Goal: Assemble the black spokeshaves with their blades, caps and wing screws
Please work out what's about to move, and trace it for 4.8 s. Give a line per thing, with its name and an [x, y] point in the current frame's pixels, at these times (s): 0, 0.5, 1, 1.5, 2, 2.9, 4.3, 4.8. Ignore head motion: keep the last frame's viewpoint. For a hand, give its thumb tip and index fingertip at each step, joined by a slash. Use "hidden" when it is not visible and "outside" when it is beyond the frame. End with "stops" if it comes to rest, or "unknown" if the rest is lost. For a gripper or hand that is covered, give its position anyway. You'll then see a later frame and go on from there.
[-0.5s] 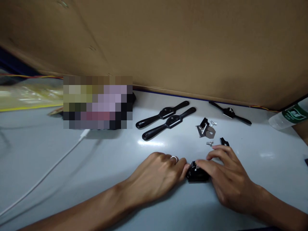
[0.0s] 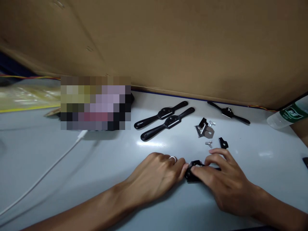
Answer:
black spokeshave body: [195, 173] [194, 174] [194, 174] [192, 174] [194, 173] [189, 166] [174, 125] [180, 128]
black spokeshave body: [228, 112] [228, 112] [228, 112] [228, 112] [228, 112] [228, 112] [240, 115] [207, 158]
black spokeshave cap: [193, 172] [193, 172] [193, 172] [193, 172] [193, 172] [206, 148] stops
black spokeshave cap: [228, 112] [228, 112] [228, 112] [228, 112] [228, 112] [228, 112] [240, 114] [207, 157]
steel spokeshave blade: hidden hidden hidden hidden hidden [189, 163] [193, 144] [193, 144]
left hand: [185, 163]/[175, 173] [184, 162]/[174, 173] [185, 163]/[175, 173] [184, 161]/[174, 172] [185, 162]/[174, 172] [183, 153]/[160, 174] [166, 131]/[157, 132] [167, 135]/[174, 131]
right hand: [209, 171]/[191, 167] [209, 168]/[192, 163] [205, 176]/[188, 174] [205, 169]/[191, 168] [198, 168]/[194, 171] [229, 124]/[226, 124] [244, 126]/[244, 126] [226, 163]/[221, 167]

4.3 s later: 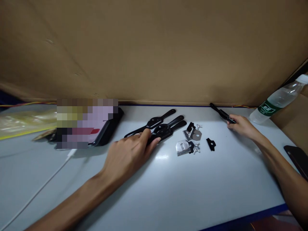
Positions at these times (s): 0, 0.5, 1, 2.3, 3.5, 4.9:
black spokeshave body: [224, 115] [193, 159] [185, 167] [183, 174] [184, 172] [186, 172]
black spokeshave cap: [224, 114] [193, 157] [183, 165] [179, 168] stops
silver wing screw: hidden hidden [184, 162] hidden [185, 167] [185, 169]
left hand: [156, 139]/[147, 141] [152, 142]/[159, 138] [173, 163]/[167, 168] [182, 182]/[170, 179] [180, 179]/[167, 180] [180, 180]/[167, 180]
right hand: [229, 125]/[230, 125] [212, 160]/[208, 165] [214, 164]/[207, 166] [199, 165]/[182, 170] [194, 175]/[177, 171] [192, 181]/[177, 176]

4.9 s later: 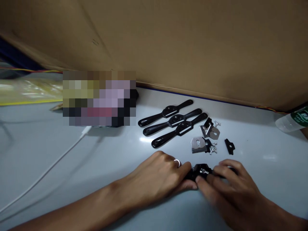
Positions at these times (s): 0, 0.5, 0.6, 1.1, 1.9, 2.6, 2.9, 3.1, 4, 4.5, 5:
black spokeshave body: [184, 128] [184, 128] [184, 128] [184, 128] [184, 128] [184, 128] [184, 128] [184, 128] [182, 128] [180, 122] [205, 188]
black spokeshave body: [201, 173] [200, 174] [199, 174] [198, 175] [201, 173] [198, 165] [197, 166] [197, 166] [197, 166] [194, 154] [207, 132]
black spokeshave cap: [202, 171] [202, 171] [202, 171] [203, 170] [217, 137] [226, 137] stops
steel spokeshave blade: [198, 144] [198, 144] [198, 144] [198, 144] [198, 144] [198, 144] [198, 144] [198, 144] [198, 144] [198, 144] [197, 121]
steel spokeshave blade: hidden hidden hidden [212, 149] [212, 149] [212, 149] [212, 149] [211, 151] [235, 120] [236, 118] [236, 118]
silver wing screw: [204, 171] [205, 171] [207, 167] [215, 152] [223, 136] [232, 136] stops
left hand: [197, 184]/[179, 177] [198, 184]/[179, 177] [198, 184]/[179, 177] [198, 184]/[179, 176] [196, 179]/[179, 172] [186, 152]/[175, 148] [177, 131]/[167, 137] [177, 129]/[167, 137] [171, 132]/[176, 125] [172, 131]/[176, 125] [186, 179]/[200, 174]
right hand: [213, 189]/[195, 179] [215, 187]/[198, 180] [214, 184]/[199, 177] [208, 172]/[200, 168] [219, 137]/[220, 137] [243, 117]/[242, 124] [219, 138]/[220, 138] [208, 154]/[209, 151] [228, 127]/[224, 126] [215, 166]/[188, 162] [233, 131]/[218, 127]

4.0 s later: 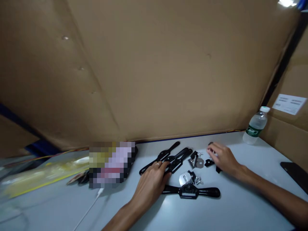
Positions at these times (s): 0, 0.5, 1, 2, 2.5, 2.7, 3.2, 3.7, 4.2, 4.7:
black spokeshave body: [175, 165] [172, 160] [198, 206] [194, 190] [195, 190] [199, 193] [198, 196] stops
black spokeshave body: [188, 191] [187, 183] [193, 161] stops
black spokeshave cap: [218, 169] [218, 169] [218, 169] [218, 169] [218, 169] [218, 169] [218, 169] [225, 169] [219, 168] [198, 191]
steel spokeshave blade: [185, 179] [185, 179] [184, 155] [188, 154] stops
silver wing screw: [211, 158] [211, 158] [213, 158] [216, 157] [214, 151] [205, 169] [215, 152] stops
left hand: [167, 171]/[170, 164] [167, 170]/[169, 164] [182, 204]/[192, 197] [182, 195]/[187, 191] [184, 196]/[189, 190] [188, 199]/[190, 194] [186, 201]/[192, 194] [185, 198]/[192, 194] [187, 199]/[190, 193] [187, 199]/[191, 191]
right hand: [208, 152]/[206, 152] [206, 190]/[183, 191] [210, 154]/[198, 154] [217, 158]/[215, 158] [214, 151]/[216, 154] [206, 167]/[208, 171] [215, 148]/[216, 151] [228, 171]/[224, 166] [214, 172]/[217, 172] [201, 186]/[204, 191]

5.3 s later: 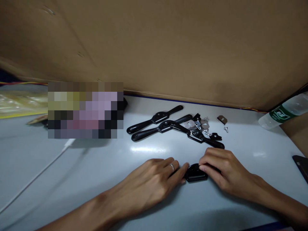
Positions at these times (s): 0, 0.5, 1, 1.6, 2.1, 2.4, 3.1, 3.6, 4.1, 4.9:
black spokeshave cap: [195, 171] [196, 173] [196, 173] [196, 173] [196, 173] [196, 173] [196, 165] [195, 153] [195, 157] [194, 175]
silver wing screw: [206, 134] [206, 134] [206, 134] [206, 134] [207, 135] [212, 132] [198, 165] [209, 151] [209, 150] [210, 147]
right hand: [201, 165]/[201, 171] [215, 144]/[212, 148] [217, 135]/[216, 133] [212, 134]/[211, 135] [210, 136]/[211, 137] [214, 132]/[214, 138] [203, 165]/[204, 174] [212, 147]/[215, 154] [198, 153]/[203, 157] [216, 142]/[216, 150]

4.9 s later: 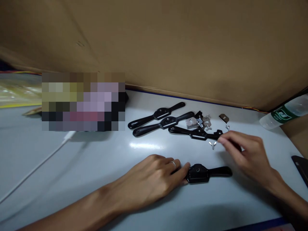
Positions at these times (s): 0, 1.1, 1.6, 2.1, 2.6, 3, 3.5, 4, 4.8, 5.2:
silver wing screw: [213, 145] [213, 147] [216, 145] [199, 163] [198, 167] hidden hidden hidden [199, 172] [199, 168]
left hand: [186, 176]/[190, 166] [186, 178]/[190, 167] [186, 179]/[189, 167] [187, 178]/[189, 167] [187, 178]/[188, 169] [186, 177]/[187, 170] [188, 177]/[187, 171] [188, 176]/[194, 163] [185, 173]/[196, 160] [181, 172]/[195, 160]
right hand: [219, 140]/[219, 148] [214, 144]/[219, 150] [216, 140]/[222, 145] [203, 159]/[203, 165] [201, 164]/[199, 171] [200, 165]/[198, 172] [197, 166]/[193, 173] [198, 166]/[202, 174] [202, 169]/[200, 178] [199, 170]/[201, 174]

